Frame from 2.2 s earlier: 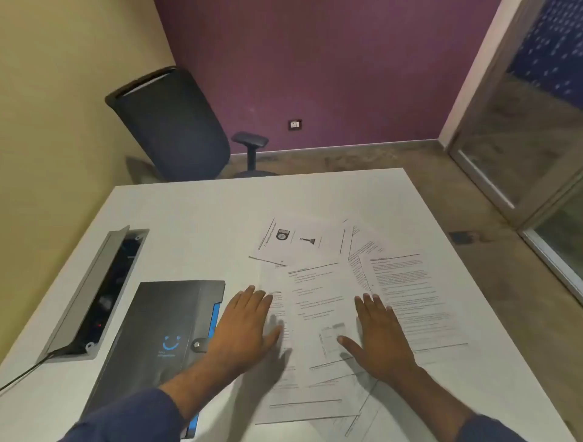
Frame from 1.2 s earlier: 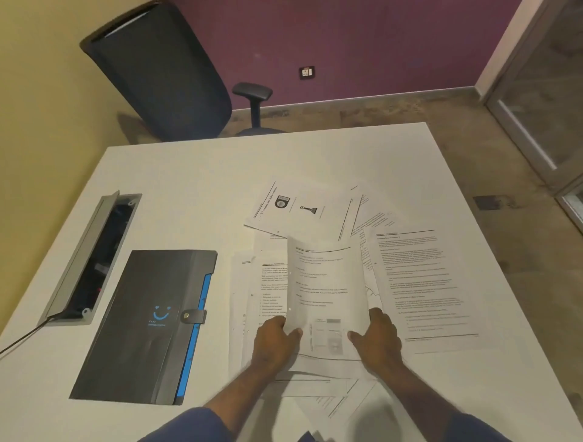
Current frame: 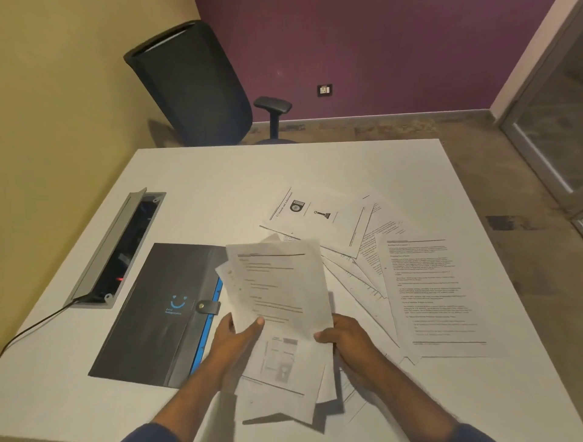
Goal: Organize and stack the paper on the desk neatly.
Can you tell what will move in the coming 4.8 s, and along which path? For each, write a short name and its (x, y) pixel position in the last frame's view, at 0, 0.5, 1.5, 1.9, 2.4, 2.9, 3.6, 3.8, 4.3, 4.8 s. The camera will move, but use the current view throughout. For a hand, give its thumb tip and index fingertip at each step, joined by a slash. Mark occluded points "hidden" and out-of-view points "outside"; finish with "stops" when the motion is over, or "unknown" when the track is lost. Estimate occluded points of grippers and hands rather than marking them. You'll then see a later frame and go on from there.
stack of printed papers: (281, 324) (305, 282) (295, 335) (288, 338) (270, 344) (265, 343) (217, 361) (211, 357) (243, 354) (283, 310)
mostly blank sheets with one paragraph: (291, 241) (291, 241) (291, 241) (291, 241) (291, 241) (309, 286) (287, 289) (288, 276) (282, 230) (281, 289)
left hand: (264, 319)/(252, 312) (278, 304)/(270, 281) (269, 321)/(265, 324) (256, 325)/(247, 318) (233, 329)/(231, 321) (227, 346)/(234, 338) (187, 345)/(191, 340) (176, 344)/(181, 340) (199, 325)/(201, 322) (239, 303)/(244, 293)
right hand: (316, 342)/(306, 325) (340, 300)/(344, 277) (330, 323)/(326, 317) (331, 315)/(341, 300) (374, 320)/(400, 310) (331, 297)/(343, 325) (302, 294)/(298, 284) (314, 276)/(305, 265) (328, 237)/(323, 225) (320, 295)/(322, 277)

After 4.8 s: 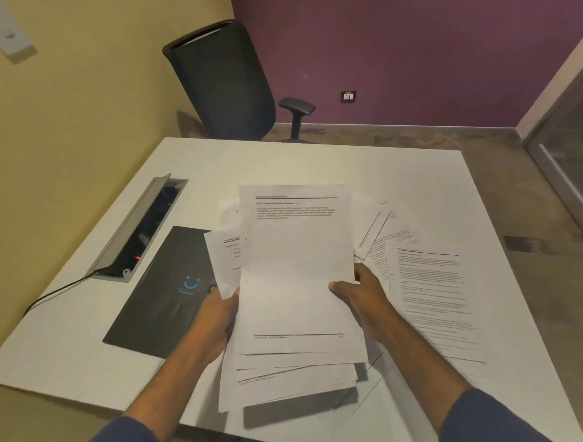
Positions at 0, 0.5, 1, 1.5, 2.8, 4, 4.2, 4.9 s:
stack of printed papers: (293, 296) (310, 253) (315, 279) (319, 285) (348, 281) (312, 299) (296, 307) (288, 301)
printed sheet with dense text: (355, 406) (355, 406) (355, 406) (355, 406) (287, 292) hidden hidden hidden
sheet with trophy pictures: (366, 223) (366, 223) (366, 223) (366, 223) (366, 223) (366, 223) (366, 223) (332, 206)
left hand: (252, 285)/(257, 276) (278, 269)/(273, 254) (284, 279)/(284, 267) (295, 295)/(289, 285) (271, 311)/(259, 283) (284, 290)/(280, 282) (268, 296)/(263, 290) (262, 299)/(257, 291)
right hand: (330, 286)/(334, 269) (338, 273)/(340, 258) (346, 281)/(349, 260) (347, 296)/(348, 284) (377, 287)/(374, 276) (342, 297)/(348, 270) (360, 295)/(368, 284) (344, 260)/(352, 243)

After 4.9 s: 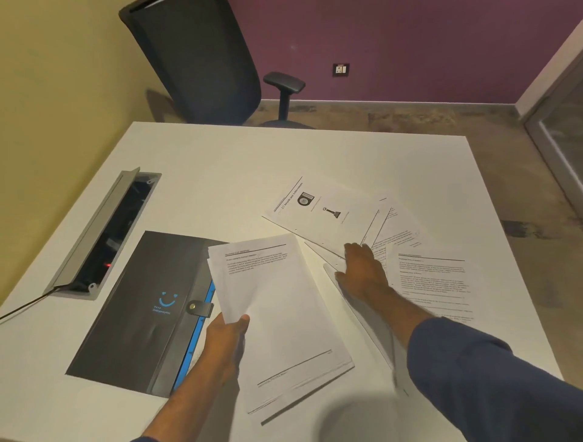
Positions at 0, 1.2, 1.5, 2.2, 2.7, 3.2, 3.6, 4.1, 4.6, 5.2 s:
stack of printed papers: (278, 319) (284, 332) (279, 340) (303, 305) (312, 329) (276, 336) (282, 341) (288, 342) (285, 342) (285, 330)
sheet with trophy pictures: (326, 214) (266, 330) (268, 352) (306, 393) outside (280, 378) (285, 379) (288, 372) (282, 366) hidden
printed sheets with full-page text: (437, 292) (437, 292) (437, 292) (437, 292) (437, 292) (443, 320) (447, 317) (392, 267) (394, 264) (299, 313)
left hand: (248, 319)/(243, 307) (250, 315)/(253, 316) (249, 334)/(246, 324) (271, 324)/(264, 294) (284, 346)/(274, 328) (247, 342)/(241, 337) (253, 346)/(245, 342) (257, 348)/(251, 344) (253, 348)/(245, 344) (259, 323)/(267, 321)
right hand: (339, 271)/(348, 250) (269, 369)/(276, 372) (276, 354)/(284, 336) (333, 312)/(338, 297) (344, 340)/(344, 328) (389, 340)/(413, 330) (412, 341)/(412, 344) (374, 301)/(374, 300) (376, 306)/(369, 297) (284, 351)/(275, 354)

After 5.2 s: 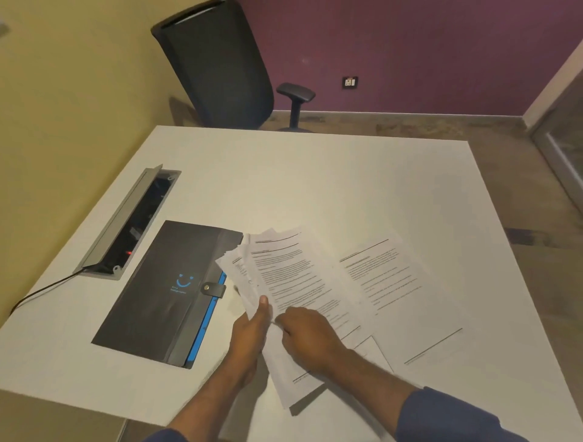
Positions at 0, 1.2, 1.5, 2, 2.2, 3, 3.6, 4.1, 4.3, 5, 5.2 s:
stack of printed papers: (291, 305) (287, 276) (290, 266) (299, 281) (303, 287) (308, 283) (366, 299) (372, 311) (368, 309) (361, 283) (357, 277)
left hand: (269, 297)/(275, 298) (255, 284)/(251, 261) (259, 278)/(257, 253) (270, 276)/(263, 249) (277, 282)/(273, 256) (277, 297)/(273, 287) (345, 300)/(345, 297) (351, 303)/(357, 300) (340, 300)/(345, 288) (333, 294)/(340, 271) (323, 285)/(335, 268)
right hand: (291, 323)/(282, 327) (325, 282)/(328, 267) (327, 282)/(330, 258) (333, 280)/(339, 258) (335, 284)/(341, 264) (336, 295)/(334, 291) (404, 286)/(399, 285) (404, 301)/(402, 304) (402, 302)/(400, 305) (394, 284)/(391, 270) (388, 279)/(389, 253)

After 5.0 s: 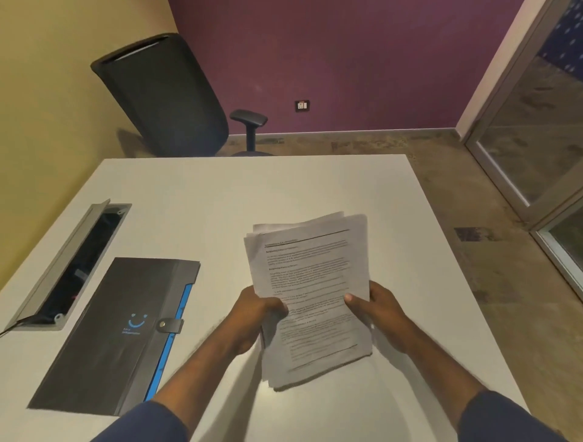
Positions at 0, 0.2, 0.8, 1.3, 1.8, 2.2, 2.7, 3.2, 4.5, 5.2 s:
stack of printed papers: (313, 299) (308, 294) (290, 301) (284, 304) (287, 284) (286, 297) (260, 280) (285, 310) (286, 289) (288, 296)
left hand: (286, 314)/(293, 289) (275, 307)/(285, 288) (260, 301)/(259, 279) (261, 289)/(255, 277) (265, 293)/(260, 284) (254, 293)/(257, 305) (229, 288)/(233, 280) (204, 290)/(215, 292) (246, 324)/(243, 314) (224, 297)/(225, 308)
right hand: (343, 296)/(342, 282) (335, 292)/(336, 267) (323, 293)/(323, 280) (315, 277)/(310, 280) (313, 289)/(316, 297) (319, 290)/(318, 285) (300, 305)/(298, 287) (337, 307)/(327, 291) (325, 332)/(329, 354) (332, 322)/(335, 306)

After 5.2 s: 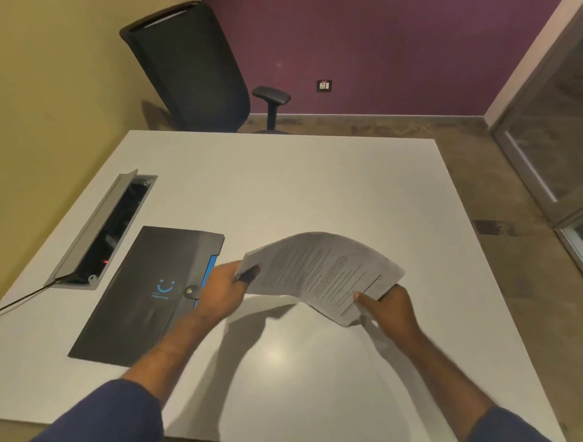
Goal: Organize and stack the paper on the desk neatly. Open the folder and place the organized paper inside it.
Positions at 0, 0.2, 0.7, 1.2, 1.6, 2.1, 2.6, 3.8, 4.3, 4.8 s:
stack of printed papers: (314, 272) (306, 279) (312, 297) (312, 282) (303, 272) (313, 278) (269, 289) (258, 285) stops
dark gray folder with blue smiley: (150, 293) (150, 293) (150, 293) (150, 293) (150, 293) (150, 293) (150, 293) (150, 293) (57, 229) (4, 234)
left hand: (254, 267)/(254, 278) (250, 252)/(243, 268) (278, 247)/(286, 243) (285, 271)/(289, 253) (277, 274)/(283, 270) (275, 284)/(283, 296) (234, 275)/(237, 284) (197, 299)/(195, 274) (203, 307)/(192, 271) (208, 311)/(188, 270)
right hand: (357, 298)/(360, 283) (356, 272)/(393, 227) (335, 281)/(346, 287) (337, 275)/(334, 258) (329, 293)/(324, 296) (330, 296)/(331, 290) (299, 291)/(295, 284) (304, 286)/(326, 279) (198, 293)/(210, 280) (196, 286)/(203, 286)

